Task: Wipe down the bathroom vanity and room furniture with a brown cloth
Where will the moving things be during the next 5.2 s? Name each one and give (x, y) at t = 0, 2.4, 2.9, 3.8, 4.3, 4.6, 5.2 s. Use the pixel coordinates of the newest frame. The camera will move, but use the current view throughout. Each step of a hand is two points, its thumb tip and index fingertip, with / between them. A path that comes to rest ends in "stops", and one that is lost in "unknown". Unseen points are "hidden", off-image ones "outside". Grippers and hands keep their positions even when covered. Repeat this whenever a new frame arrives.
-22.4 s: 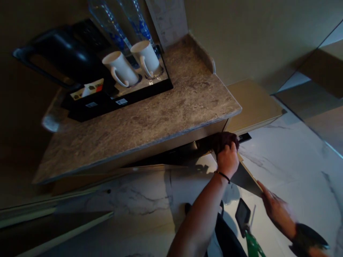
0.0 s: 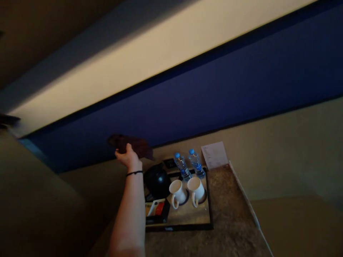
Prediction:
dark brown cloth: (130, 146) outside outside outside outside outside (331, 206)
left hand: (129, 145)/(121, 147) outside outside outside (315, 174)/(316, 179) (340, 201)/(330, 194) (338, 211)/(338, 203)

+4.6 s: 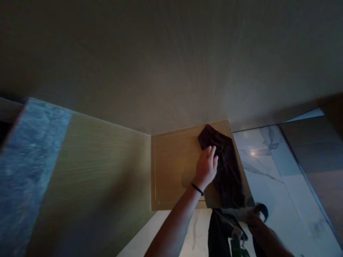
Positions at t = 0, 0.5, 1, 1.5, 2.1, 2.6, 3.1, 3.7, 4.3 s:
dark brown cloth: (226, 166) (220, 145) (161, 176) (229, 166) (172, 183) (228, 193) (214, 216) (200, 211) (202, 187)
black tray with wrapped slippers: hidden hidden hidden hidden hidden (217, 219) (217, 219) (212, 210) (209, 210)
left hand: (219, 157)/(217, 146) (223, 149)/(228, 141) (165, 176)/(160, 168) (241, 192)/(238, 177) (178, 183)/(173, 176) (246, 213)/(240, 199) (220, 209)/(217, 208) (204, 208)/(206, 206) (205, 191)/(204, 184)

